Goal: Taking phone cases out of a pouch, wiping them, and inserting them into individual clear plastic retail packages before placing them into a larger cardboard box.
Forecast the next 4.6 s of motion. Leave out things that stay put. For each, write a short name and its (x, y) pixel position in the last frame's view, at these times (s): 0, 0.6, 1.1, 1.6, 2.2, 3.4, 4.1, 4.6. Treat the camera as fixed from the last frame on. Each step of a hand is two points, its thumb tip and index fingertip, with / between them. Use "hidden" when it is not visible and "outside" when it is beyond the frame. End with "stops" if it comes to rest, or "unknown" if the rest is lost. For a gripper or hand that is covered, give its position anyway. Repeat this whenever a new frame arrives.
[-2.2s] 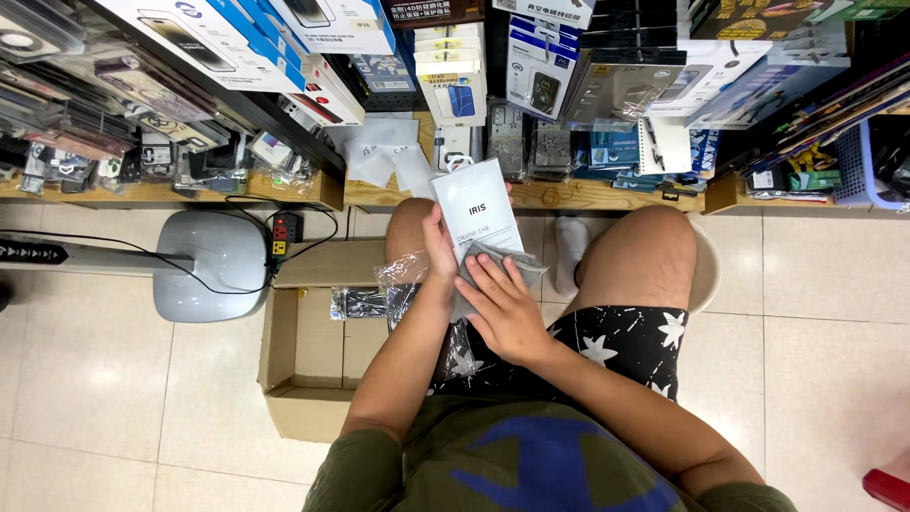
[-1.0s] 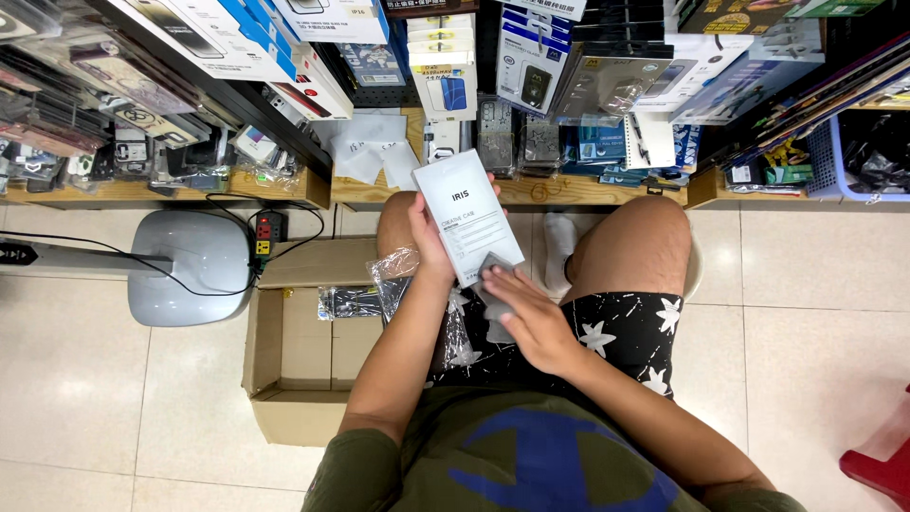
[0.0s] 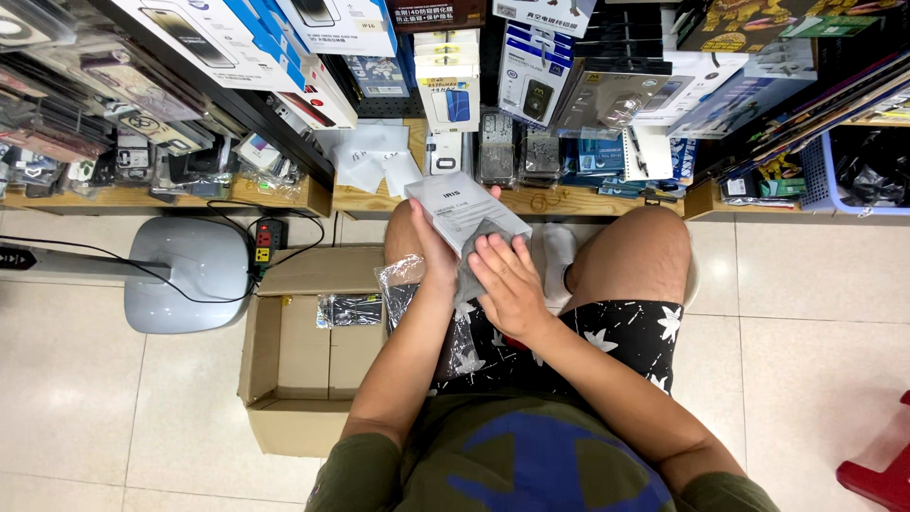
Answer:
phone case in white IRIS retail box: (468, 213) (465, 216) (494, 216) (478, 204) (474, 230) (491, 235) (506, 234) (550, 295)
gray cleaning cloth: (485, 259) (548, 252) (561, 240) (555, 258) (574, 228) (534, 188) (525, 156) (527, 160)
clear plastic sleeve: (418, 311) (418, 311) (418, 311) (418, 311) (418, 311) (418, 311) (418, 311) (459, 289)
left hand: (414, 200)/(459, 179) (410, 206)/(441, 181) (451, 213)/(454, 177) (472, 218)/(446, 175) (455, 221)/(453, 177) (476, 224)/(486, 190) (488, 241)/(500, 187) (510, 288)/(553, 191)
right hand: (478, 284)/(471, 255) (566, 245)/(564, 226) (574, 221)/(571, 208) (580, 239)/(568, 228) (624, 194)/(596, 186) (547, 156)/(552, 166) (512, 171)/(532, 163) (524, 195)/(519, 190)

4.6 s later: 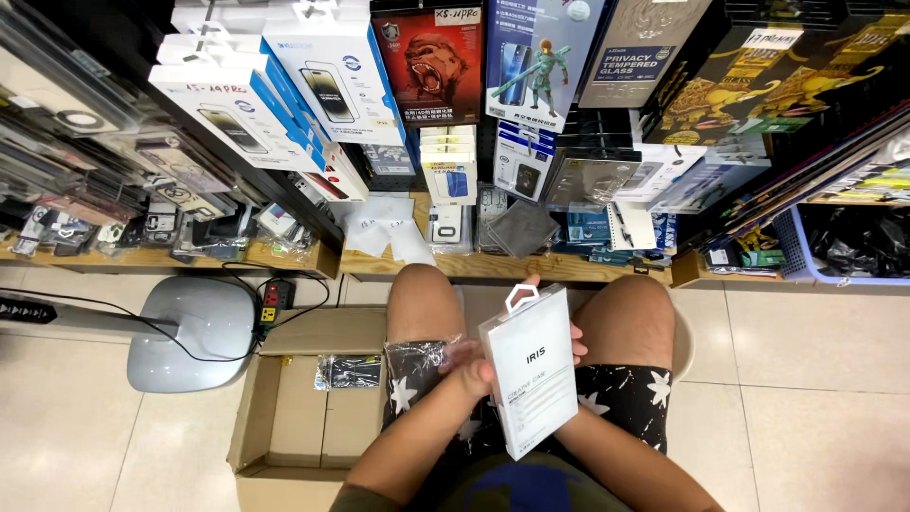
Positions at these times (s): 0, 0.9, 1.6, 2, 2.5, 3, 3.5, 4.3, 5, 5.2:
phone case in white IRIS retail box: (532, 370) (483, 388) (492, 394) (492, 394) (497, 430) (492, 429) (487, 424) (481, 421) (483, 404) (481, 405)
clear plastic sleeve: (452, 358) (548, 291) (550, 285) (552, 284) (543, 301) (545, 306) (539, 307) (538, 306) (527, 288) (527, 292)
left hand: (493, 363)/(535, 273) (513, 422)/(452, 329) (527, 436)/(474, 340) (524, 437)/(474, 339) (531, 452)/(499, 376) (480, 399)/(490, 387) (476, 388)/(489, 364) (476, 388)/(495, 362) (462, 370)/(466, 353) (457, 370)/(461, 350)
right hand: (514, 271)/(510, 265) (584, 269)/(575, 275) (592, 263)/(585, 270) (591, 266)/(589, 274) (576, 275)/(573, 290) (575, 282)/(571, 296) (568, 273)/(562, 286) (569, 272)/(546, 290) (530, 328)/(532, 312) (527, 349)/(528, 324)

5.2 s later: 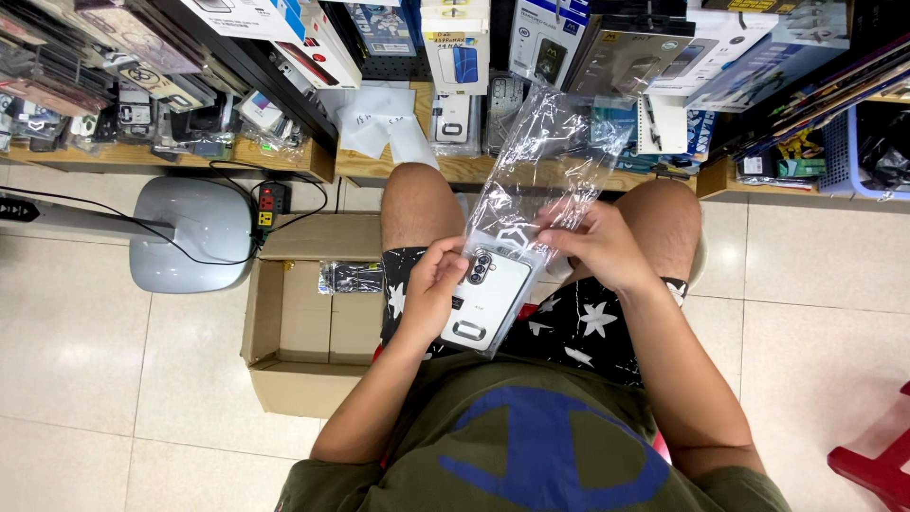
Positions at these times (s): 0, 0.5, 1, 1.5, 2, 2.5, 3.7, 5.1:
phone case in white IRIS retail box: (485, 297) (482, 303) (492, 256) (512, 215) (523, 195) (507, 186) (457, 114) hidden
clear plastic sleeve: (542, 178) (512, 224) (518, 195) (522, 192) (526, 189) (507, 186) (457, 114) hidden
stack of packaged phone cases: (455, 121) (455, 121) (455, 121) (455, 121) (455, 121) (455, 121) (455, 121) (352, 178)
left hand: (460, 262)/(465, 241) (462, 284)/(462, 292) (456, 266)/(454, 245) (475, 236)/(475, 230) (477, 243)/(474, 238) (478, 234)/(475, 232) (445, 129)/(430, 136) (336, 204)/(352, 205)
right hand: (539, 239)/(541, 213) (508, 289)/(508, 258) (516, 264)/(519, 241) (519, 257)/(520, 238) (515, 254)/(513, 231) (512, 246)/(517, 211) (492, 230)/(486, 224) (494, 214)/(493, 202)

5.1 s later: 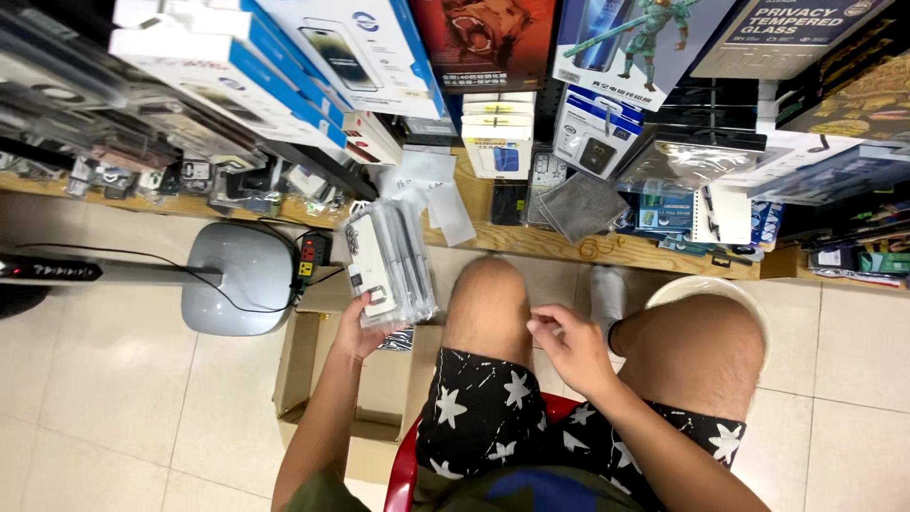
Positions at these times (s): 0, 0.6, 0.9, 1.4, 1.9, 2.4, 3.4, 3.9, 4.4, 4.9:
stack of packaged phone cases: (388, 265) (472, 330) (472, 341) (484, 354) (473, 332) (533, 360) (525, 367) (517, 348) (467, 358) (416, 316)
left hand: (370, 291)/(387, 289) (474, 380)/(428, 317) (485, 397)/(416, 316) (482, 399)/(427, 326) (482, 369)/(453, 313) (492, 305)/(533, 305) (487, 311)/(527, 306) (492, 326)/(510, 300) (482, 404)/(415, 341) (436, 366)/(410, 324)
right hand: (530, 328)/(529, 312) (475, 374)/(522, 298) (468, 378)/(471, 371) (475, 380)/(476, 378) (475, 383)/(528, 311) (555, 408)/(574, 360) (507, 441)/(524, 396) (502, 442)/(533, 379) (479, 394)/(522, 322) (547, 248)/(529, 251)

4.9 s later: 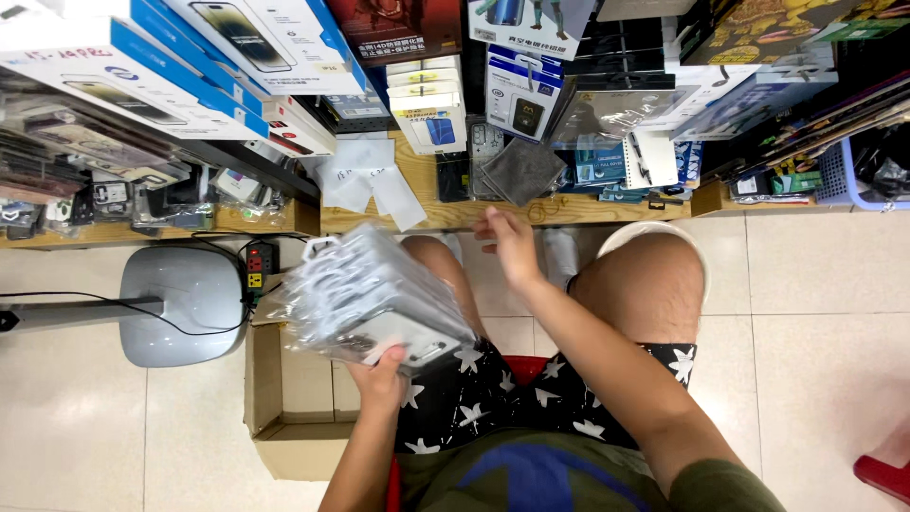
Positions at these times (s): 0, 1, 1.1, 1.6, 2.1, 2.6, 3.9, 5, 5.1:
stack of packaged phone cases: (373, 302) (454, 251) (452, 251) (453, 256) (454, 261) (479, 307) (505, 376) (501, 363) (502, 368)
thin yellow rubber band: hidden hidden hidden (539, 213) (551, 211) hidden hidden hidden (526, 398)
left hand: (402, 348)/(369, 312) (459, 260)/(428, 238) (459, 259)/(428, 239) (461, 270)/(427, 247) (468, 274)/(428, 248) (465, 329)/(452, 299) (487, 392)/(478, 341) (505, 387)/(472, 319) (510, 392)/(464, 312)
right hand: (492, 216)/(476, 222) (527, 239)/(532, 221) (526, 238)/(532, 224) (524, 239)/(530, 224) (560, 213)/(558, 212) (509, 235)/(505, 222) (587, 363)/(607, 256) (543, 438)/(503, 441) (554, 405)/(528, 410)

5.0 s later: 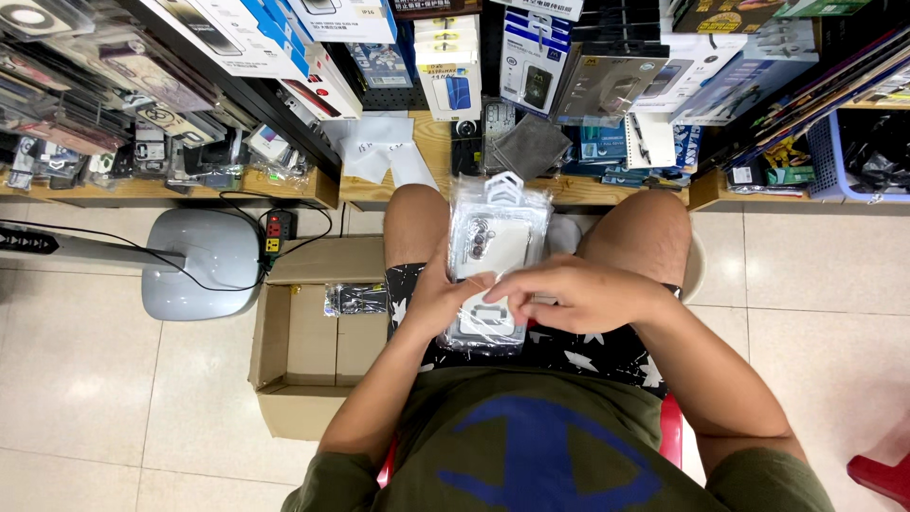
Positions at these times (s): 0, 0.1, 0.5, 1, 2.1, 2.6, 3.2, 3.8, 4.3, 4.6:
stack of packaged phone cases: (495, 265) (496, 266) (486, 241) (521, 229) (444, 235) (454, 247) (287, 325) (327, 331) (344, 334) (344, 333)
thin yellow rubber band: hidden (514, 274) (496, 255) (518, 233) hidden (458, 258) hidden hidden hidden hidden
left hand: (497, 278)/(472, 230) (501, 279)/(465, 222) (491, 259)/(447, 208) (488, 269)/(467, 222) (397, 271)/(397, 211) (417, 237)/(395, 199) (267, 336)/(265, 332) (316, 345)/(313, 352) (337, 355)/(339, 351) (328, 333)/(308, 361)
right hand: (526, 306)/(491, 301) (538, 286)/(514, 285) (526, 258)/(521, 249) (532, 230)/(543, 192) (482, 250)/(475, 217) (492, 221)/(486, 195) (444, 300)/(424, 297) (430, 268)/(419, 281) stops

